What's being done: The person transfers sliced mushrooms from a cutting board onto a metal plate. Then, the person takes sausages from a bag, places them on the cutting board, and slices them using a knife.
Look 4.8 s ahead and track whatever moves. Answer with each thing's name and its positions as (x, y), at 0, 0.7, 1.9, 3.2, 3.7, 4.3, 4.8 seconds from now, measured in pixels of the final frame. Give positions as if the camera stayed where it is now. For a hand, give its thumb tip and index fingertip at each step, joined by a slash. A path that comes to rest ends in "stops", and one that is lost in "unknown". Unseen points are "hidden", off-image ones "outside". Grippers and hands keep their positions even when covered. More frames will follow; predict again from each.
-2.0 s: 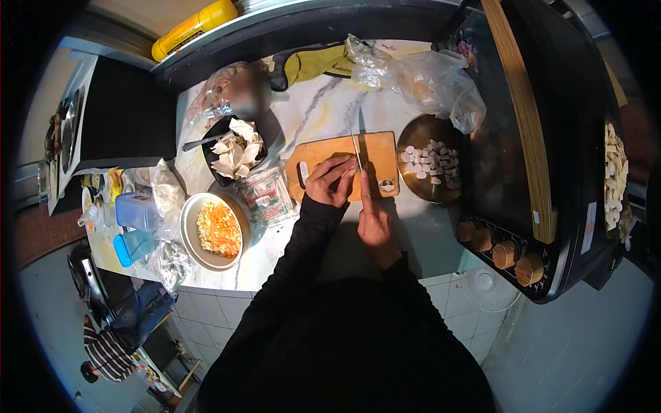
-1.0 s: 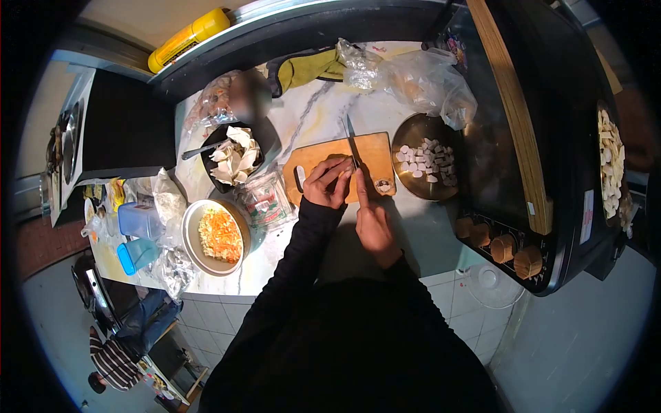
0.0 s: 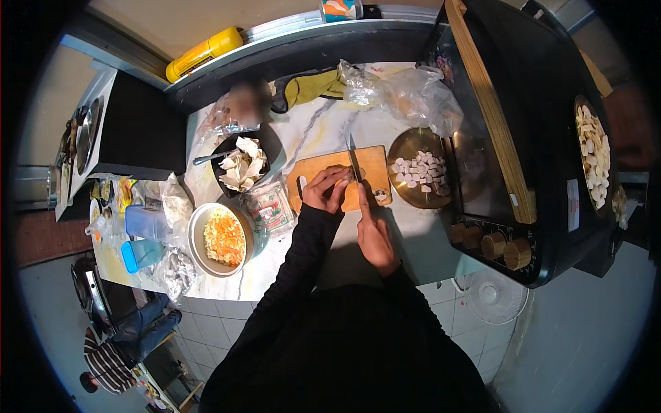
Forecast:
kitchen knife: (355, 168) (359, 169) (349, 169) (348, 164) (383, 174) (355, 165) (347, 168)
right hand: (366, 227)/(365, 186) (367, 223)/(370, 184) (358, 223)/(357, 187) (358, 216)/(361, 179) (378, 220)/(391, 183) (361, 219)/(366, 184) (356, 223)/(359, 184)

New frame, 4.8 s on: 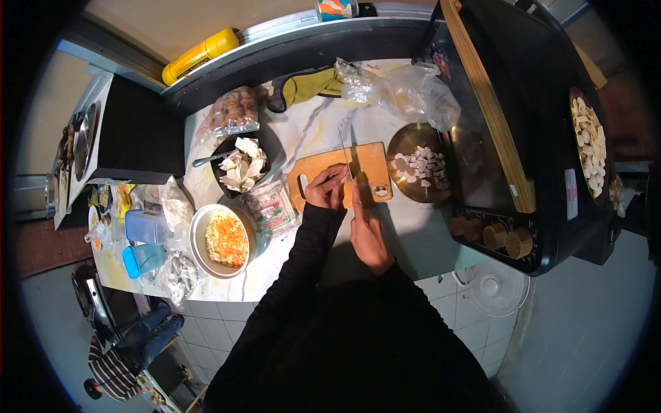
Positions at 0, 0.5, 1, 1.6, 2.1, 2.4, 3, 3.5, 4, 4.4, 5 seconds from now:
kitchen knife: (348, 165) (347, 166) (347, 164) (348, 162) (348, 161) (388, 159) (358, 166) (348, 163) (348, 169) stops
right hand: (358, 219)/(360, 180) (357, 221)/(355, 180) (359, 217)/(359, 177) (358, 216)/(360, 175) (359, 217)/(361, 178) (383, 214)/(397, 176) (367, 219)/(369, 183) (360, 219)/(364, 182) (357, 223)/(362, 185) (355, 226)/(358, 187) (354, 224)/(356, 185)

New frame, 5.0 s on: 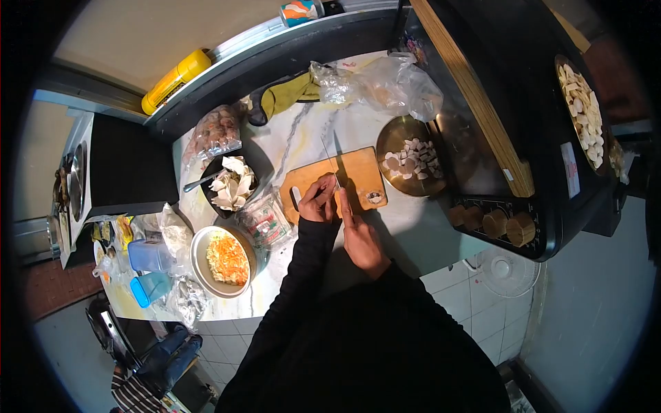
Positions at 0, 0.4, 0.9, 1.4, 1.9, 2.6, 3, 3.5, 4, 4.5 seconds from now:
kitchen knife: (334, 172) (332, 173) (333, 172) (334, 171) (333, 170) (395, 154) (367, 167) (389, 166) (351, 183) (355, 187)
left hand: (328, 190)/(334, 174) (327, 191)/(334, 175) (330, 187)/(334, 175) (328, 188)/(334, 174) (329, 187)/(334, 174) (331, 186)/(333, 173) (334, 185)/(333, 174) (334, 185)/(334, 174) (334, 187)/(333, 175) (341, 188)/(333, 177)
right hand: (350, 228)/(345, 189) (348, 229)/(344, 189) (346, 229)/(344, 189) (350, 224)/(345, 184) (350, 228)/(346, 184) (391, 209)/(403, 168) (378, 221)/(380, 182) (394, 219)/(400, 182) (362, 226)/(366, 198) (367, 224)/(371, 222)

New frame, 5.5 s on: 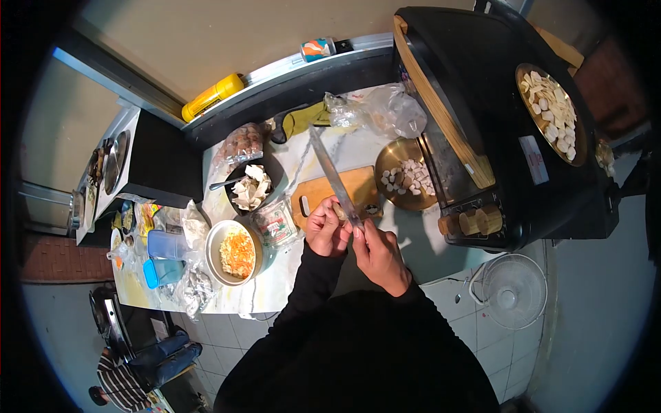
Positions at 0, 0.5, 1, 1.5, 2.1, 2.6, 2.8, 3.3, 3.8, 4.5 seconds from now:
kitchen knife: (337, 186) (295, 230) (309, 214) (328, 210) (343, 198) (338, 209) (336, 210) (357, 205) (348, 223) (346, 208)
brown piece of sausage: (340, 212) (328, 234) (337, 235) (339, 233) (339, 232) (341, 243) (340, 246) (347, 241) (343, 250) (345, 246)
left hand: (327, 209)/(338, 196) (324, 238)/(322, 224) (328, 236)/(336, 233) (336, 237)/(341, 215) (323, 231)/(337, 216) (332, 236)/(339, 223) (328, 238)/(334, 224) (338, 236)/(345, 216) (333, 244)/(338, 233) (336, 244)/(339, 228)
right hand: (353, 231)/(359, 231) (345, 257)/(349, 252) (348, 254)/(357, 253) (346, 248)/(357, 241) (351, 242)/(358, 241) (349, 253)/(360, 253) (349, 253)/(359, 253) (350, 248)/(355, 245) (347, 256)/(354, 250) (346, 253)/(351, 247)

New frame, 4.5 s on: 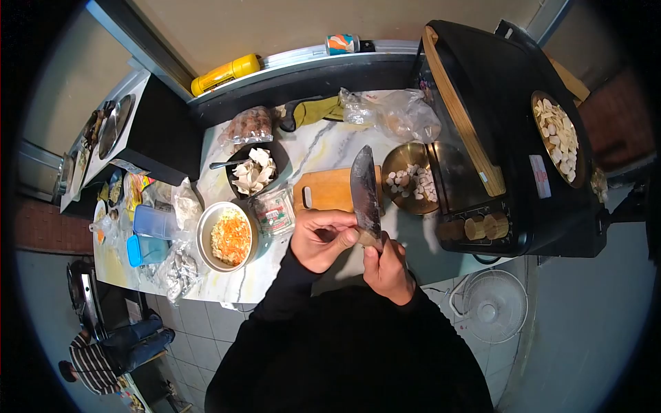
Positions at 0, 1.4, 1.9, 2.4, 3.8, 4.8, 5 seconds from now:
kitchen knife: (366, 199) (353, 179) (344, 186) (343, 184) (343, 182) (352, 185) (348, 179)
brown piece of sausage: (366, 236) (359, 213) (347, 196) (344, 192) (340, 195) stops
left hand: (357, 234)/(361, 217) (351, 206)/(356, 198) (350, 194)/(351, 191) (347, 190)/(341, 187) (348, 193)/(340, 195) (330, 186)/(335, 183) (326, 192)/(335, 191)
right hand: (361, 245)/(365, 240) (357, 226)/(362, 218) (352, 216)/(359, 209) (353, 218)/(355, 209) (354, 218)/(357, 215) (360, 218)/(364, 217) (356, 217)/(361, 220)

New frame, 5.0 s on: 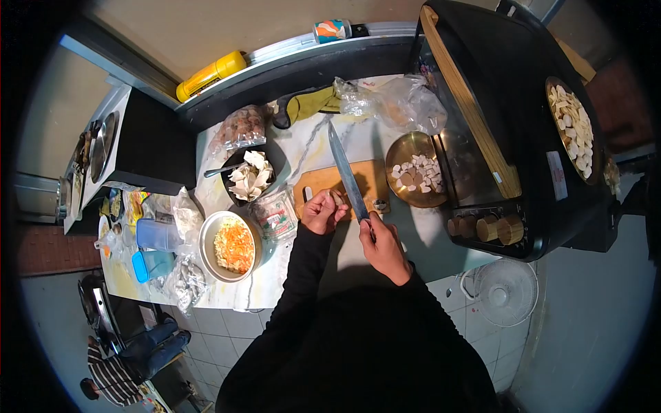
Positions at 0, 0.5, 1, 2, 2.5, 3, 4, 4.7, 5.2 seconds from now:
kitchen knife: (349, 181) (347, 180) (331, 201) (335, 209) (364, 182) (352, 201) (372, 172) (349, 174) (366, 171)
brown piece of sausage: (338, 199) (347, 215) (347, 225) (355, 235) (360, 228) (362, 242) (370, 226) (366, 220) (370, 213)
left hand: (327, 195)/(337, 192) (334, 210)/(345, 210) (339, 222)/(346, 222) (359, 235)/(360, 226) (351, 228)/(354, 214) (356, 235)/(358, 228) (359, 222)/(359, 213) (357, 214)/(358, 208) (359, 210)/(365, 207)
right hand: (361, 220)/(366, 223) (361, 233)/(366, 234) (359, 243)/(360, 232) (359, 249)/(369, 237) (368, 237)/(372, 233) (370, 245)/(374, 238) (373, 235)/(373, 236) (372, 230)/(372, 233) (375, 224)/(376, 233)

